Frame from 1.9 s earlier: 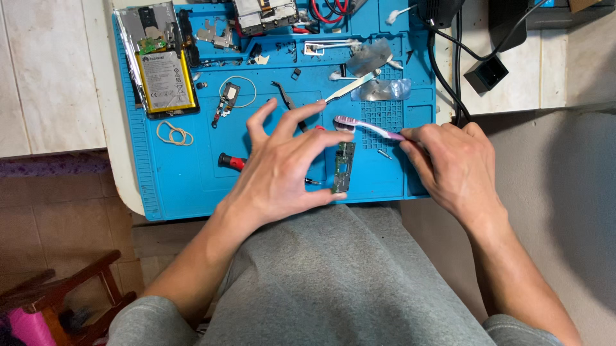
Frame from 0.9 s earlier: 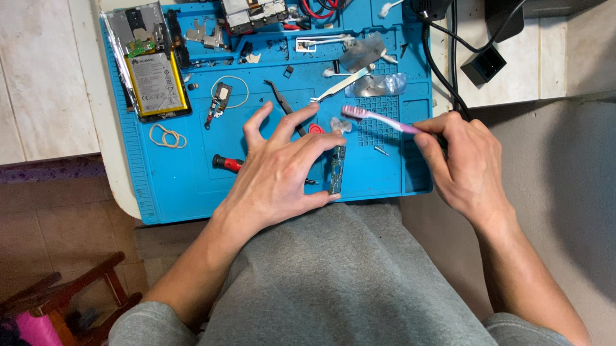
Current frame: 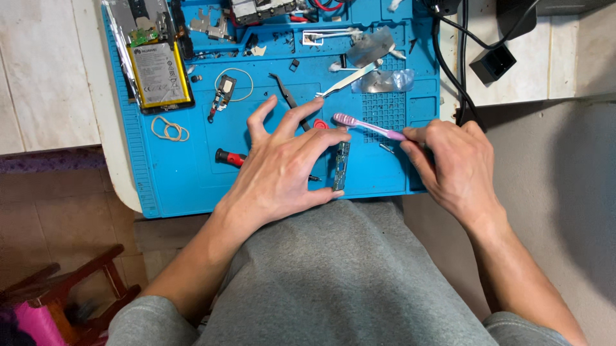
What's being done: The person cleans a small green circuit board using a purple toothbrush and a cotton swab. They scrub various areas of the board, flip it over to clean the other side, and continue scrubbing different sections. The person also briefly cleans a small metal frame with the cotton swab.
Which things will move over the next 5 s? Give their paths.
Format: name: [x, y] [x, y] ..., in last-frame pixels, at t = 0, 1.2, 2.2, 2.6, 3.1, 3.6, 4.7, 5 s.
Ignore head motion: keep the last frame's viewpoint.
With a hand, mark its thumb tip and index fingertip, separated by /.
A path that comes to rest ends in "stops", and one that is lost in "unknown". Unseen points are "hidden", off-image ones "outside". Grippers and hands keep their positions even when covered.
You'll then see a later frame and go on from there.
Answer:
small green circuit board: [341, 166] [315, 147] [288, 123] [287, 121] [282, 119] [288, 133] [292, 147] [293, 143]
purple and white toothbrush: [392, 135] [371, 139] [379, 117] [331, 120] stops
white cotton swab: [346, 69] [346, 69] [346, 69] [346, 69] [339, 73] [327, 103] [332, 111] [342, 115]
left hand: [339, 201]/[346, 136] [324, 188]/[319, 112] [309, 162]/[280, 90] [305, 155]/[276, 85] [302, 155]/[274, 84] [304, 172]/[283, 90] [307, 189]/[295, 108] [307, 185]/[296, 105]
right hand: [404, 142]/[410, 137] [382, 155]/[384, 145] [389, 123]/[399, 121] [343, 71]/[356, 65] [336, 69]/[344, 63] [316, 90]/[322, 85] [341, 103]/[333, 109] [351, 107]/[343, 107]

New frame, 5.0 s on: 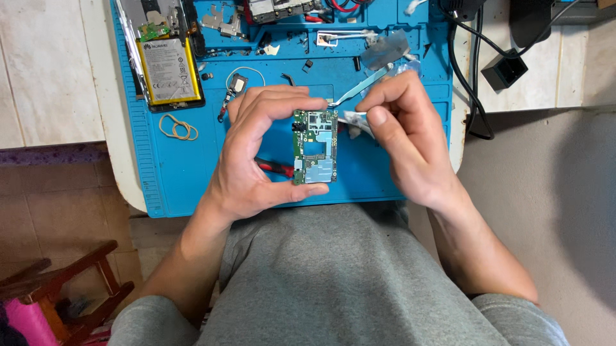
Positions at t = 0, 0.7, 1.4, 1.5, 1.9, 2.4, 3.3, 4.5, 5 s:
small green circuit board: [315, 147] [316, 155] [317, 157] [318, 157] [320, 158] [320, 159] [323, 159] [331, 156] [334, 159]
white cotton swab: [364, 119] [355, 156] [354, 156] [354, 148] [358, 144] [352, 172] [357, 162] [331, 190] [334, 162]
left hand: [329, 189]/[319, 108] [325, 205]/[321, 116] [326, 205]/[322, 116] [326, 203]/[322, 115] [327, 206]/[324, 117] [327, 207]/[325, 119] [329, 206]/[329, 119] [341, 201]/[336, 119] [341, 205]/[340, 122]
right hand: [376, 111]/[365, 111] [358, 157]/[357, 152] [361, 156]/[363, 152] [362, 150]/[366, 144] [362, 145]/[371, 144] [360, 159]/[367, 163] [359, 161]/[368, 160] [349, 186]/[342, 176] [351, 160]/[349, 153]

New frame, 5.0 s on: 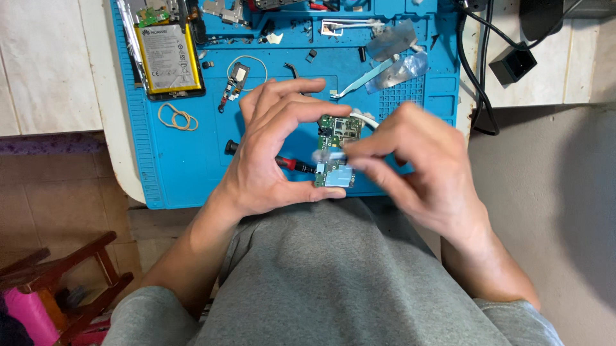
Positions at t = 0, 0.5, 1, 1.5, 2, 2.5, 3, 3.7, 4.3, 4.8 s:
white cotton swab: [339, 155] [340, 148] [348, 143] [339, 162] [346, 146] [349, 139] [351, 133] [369, 126] [368, 147] [368, 162]
right hand: [356, 153]/[354, 146] [357, 160]/[354, 152] [361, 152]/[371, 147] [363, 163]/[366, 160] [365, 151]/[370, 142] [370, 145]/[372, 139] [371, 142]/[373, 133] [377, 142]/[385, 131] [381, 147]/[388, 141] [381, 160]/[390, 155]

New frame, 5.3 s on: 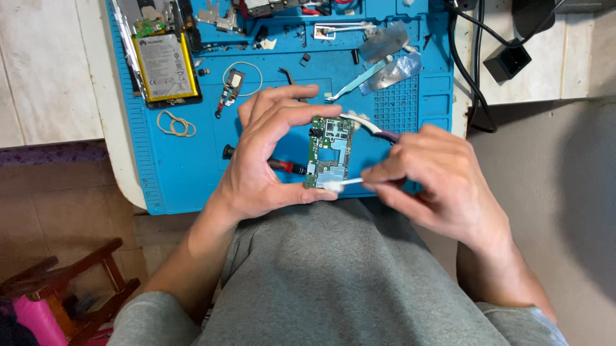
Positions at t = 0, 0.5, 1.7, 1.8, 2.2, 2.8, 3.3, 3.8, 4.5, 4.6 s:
white cotton swab: [352, 182] [341, 168] [352, 138] [347, 143] [354, 158] [363, 163] [361, 173] [361, 178] [359, 186] [364, 181]
right hand: [372, 176]/[378, 173] [363, 180]/[362, 181] [375, 138]/[371, 143] [378, 139]/[372, 144] [379, 153]/[380, 152] [381, 160]/[381, 158] [377, 179]/[380, 176] [376, 183]/[381, 182] [379, 196]/[375, 187] [381, 197]/[378, 188]

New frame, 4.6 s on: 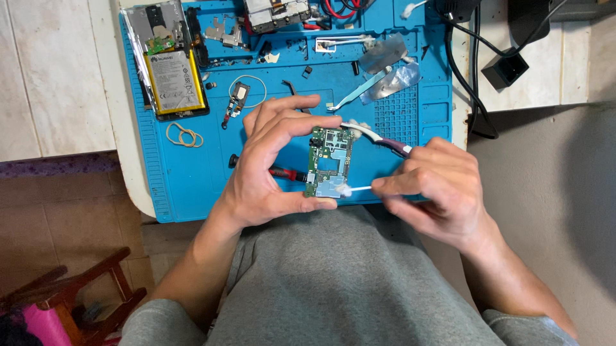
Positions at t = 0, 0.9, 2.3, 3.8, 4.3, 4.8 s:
small green circuit board: [329, 162] [328, 163] [342, 161] [342, 165] stops
white cotton swab: [365, 188] [348, 194] [366, 175] [387, 147] [358, 160] [351, 164]
left hand: [334, 211]/[333, 124] [336, 210]/[333, 125] [350, 205]/[348, 124] [347, 211]/[348, 128] stops
right hand: [382, 204]/[379, 195] [368, 202]/[365, 194] [386, 177]/[383, 170] [396, 162]/[401, 161] [377, 171]/[379, 167] [375, 174]/[374, 168]

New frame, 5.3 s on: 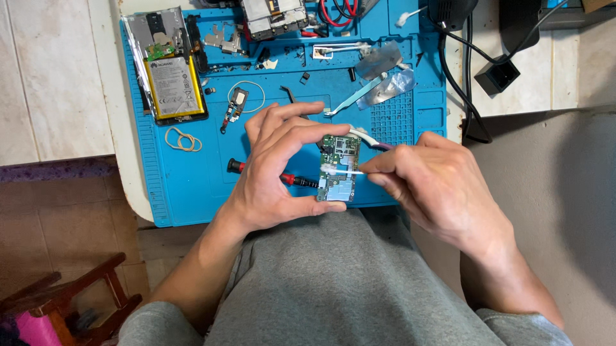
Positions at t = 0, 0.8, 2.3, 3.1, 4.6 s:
white cotton swab: [348, 172] [352, 160] [359, 141] [383, 148] [358, 123]
right hand: [375, 176]/[374, 170] [363, 166]/[380, 159] [371, 153]/[384, 150] [390, 167]/[398, 162] [372, 154]/[380, 122]

